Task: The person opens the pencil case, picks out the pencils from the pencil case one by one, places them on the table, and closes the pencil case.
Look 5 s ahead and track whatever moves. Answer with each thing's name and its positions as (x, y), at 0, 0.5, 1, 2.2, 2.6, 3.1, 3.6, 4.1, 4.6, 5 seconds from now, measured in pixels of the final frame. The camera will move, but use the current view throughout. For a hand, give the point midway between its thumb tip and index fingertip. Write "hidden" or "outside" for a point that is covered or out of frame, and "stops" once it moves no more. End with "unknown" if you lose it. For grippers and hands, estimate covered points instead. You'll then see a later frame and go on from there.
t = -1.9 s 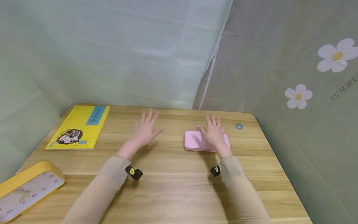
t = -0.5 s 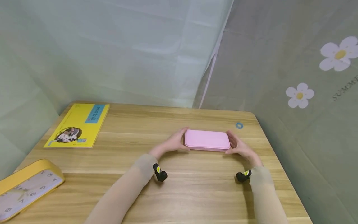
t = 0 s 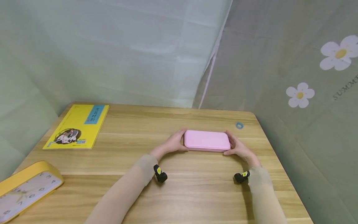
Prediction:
pink pencil case: (207, 141) (207, 141) (207, 141) (207, 141) (207, 141) (208, 140) (208, 140) (207, 136) stops

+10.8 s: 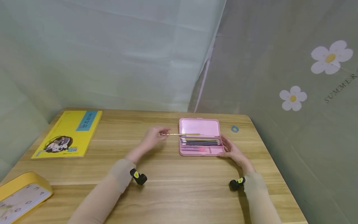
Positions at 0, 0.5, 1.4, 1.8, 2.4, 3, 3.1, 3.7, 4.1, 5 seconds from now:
yellow pencil: (180, 134) (158, 136) (147, 140) stops
left hand: (163, 133) (140, 134) (128, 137) (127, 138) (127, 138) (149, 135) (155, 135) (180, 137) (184, 140) (186, 143)

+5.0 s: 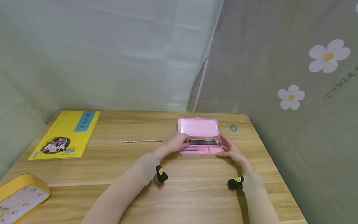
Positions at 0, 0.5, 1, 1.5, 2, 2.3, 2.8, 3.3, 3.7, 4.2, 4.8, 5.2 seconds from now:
blue and silver pencil: (200, 142) (200, 142) (200, 142) (200, 142) (200, 141) (199, 141) (195, 137) (179, 132) (159, 132) (143, 137) (143, 143) (143, 143)
left hand: (185, 143) (185, 142) (185, 142) (185, 141) (185, 141) (183, 141) (178, 136) (159, 131) (139, 131) (124, 136) (124, 141) (125, 141)

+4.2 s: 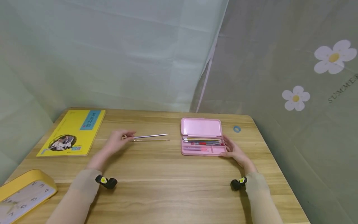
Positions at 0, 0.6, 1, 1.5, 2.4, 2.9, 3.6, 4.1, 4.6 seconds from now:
left hand: (128, 135) (128, 140) (129, 140) (129, 141) (129, 141) (132, 141) (164, 127) (181, 129) (184, 134)

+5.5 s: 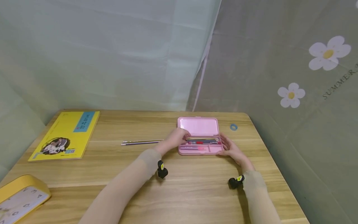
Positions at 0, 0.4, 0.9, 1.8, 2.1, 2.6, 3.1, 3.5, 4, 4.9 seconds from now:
dark green pencil: hidden hidden (200, 139) (200, 137) (200, 137) (200, 137) (200, 137) (195, 137) (179, 132) (144, 140)
left hand: (183, 140) (182, 140) (181, 142) (182, 139) (182, 139) (182, 138) (182, 137) (178, 136) (161, 132) (124, 141)

